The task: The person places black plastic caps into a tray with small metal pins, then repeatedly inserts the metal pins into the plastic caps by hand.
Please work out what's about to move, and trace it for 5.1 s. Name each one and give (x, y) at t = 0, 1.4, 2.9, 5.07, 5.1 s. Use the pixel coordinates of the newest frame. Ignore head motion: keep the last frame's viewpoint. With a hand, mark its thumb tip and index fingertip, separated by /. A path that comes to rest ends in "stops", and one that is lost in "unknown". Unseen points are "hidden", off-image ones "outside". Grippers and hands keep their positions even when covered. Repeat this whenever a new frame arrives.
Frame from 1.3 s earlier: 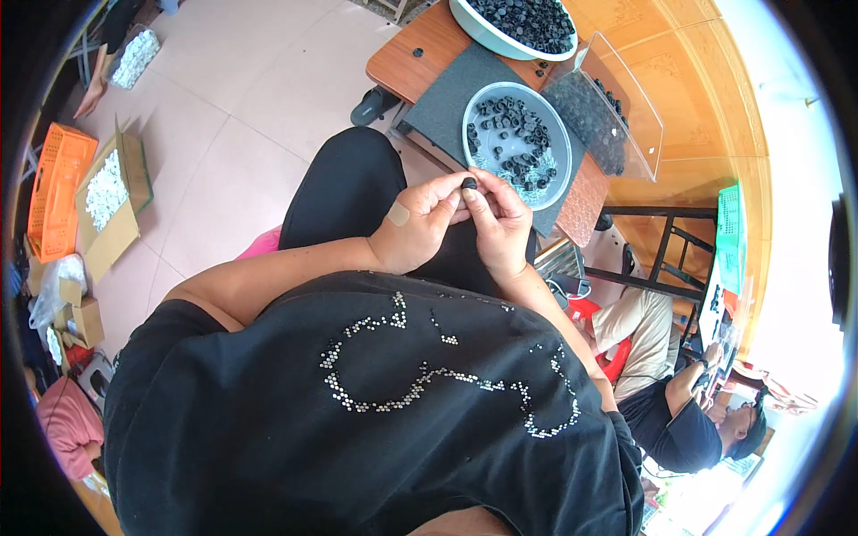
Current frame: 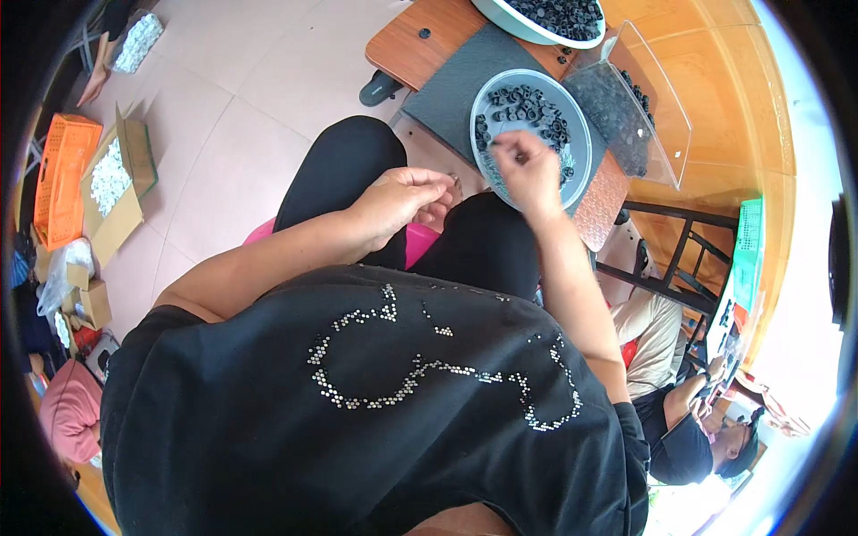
small black plastic cap: (493, 143) (448, 188) (466, 196) hidden hidden
left hand: (445, 186)/(456, 185) (458, 192)/(452, 186) (459, 187)/(471, 187) (418, 145)/(428, 143) (417, 147)/(428, 144)
right hand: (496, 152)/(498, 144) (523, 159)/(524, 158) (490, 195)/(489, 188) (491, 143)/(489, 129) (491, 143)/(489, 130)

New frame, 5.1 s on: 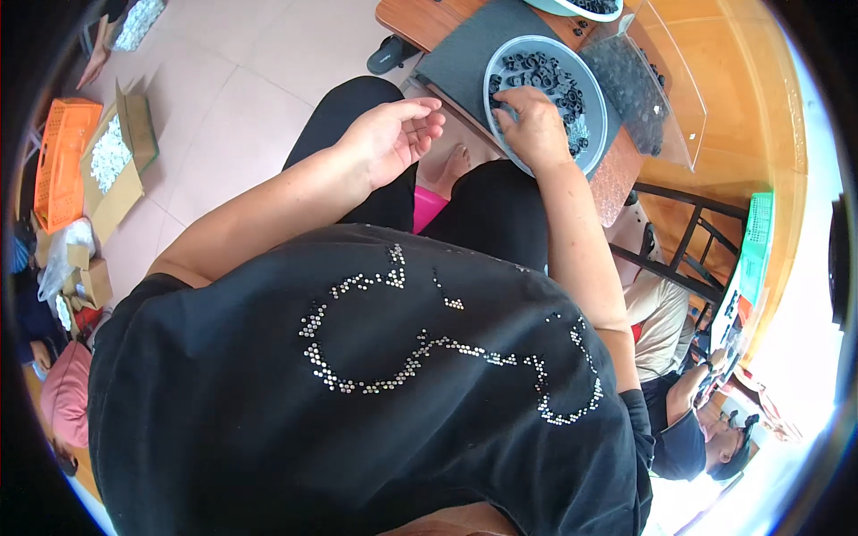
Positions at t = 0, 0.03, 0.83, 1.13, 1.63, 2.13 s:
left hand: (430, 106)/(441, 104) (429, 107)/(440, 105) (402, 66)/(414, 61) (384, 61)/(395, 55) (365, 126)/(380, 122) (314, 142)/(326, 135)
right hand: (505, 109)/(504, 95) (505, 109)/(503, 95) (541, 122)/(547, 123) (579, 168)/(578, 160) (496, 263)/(496, 253) (485, 265)/(487, 254)

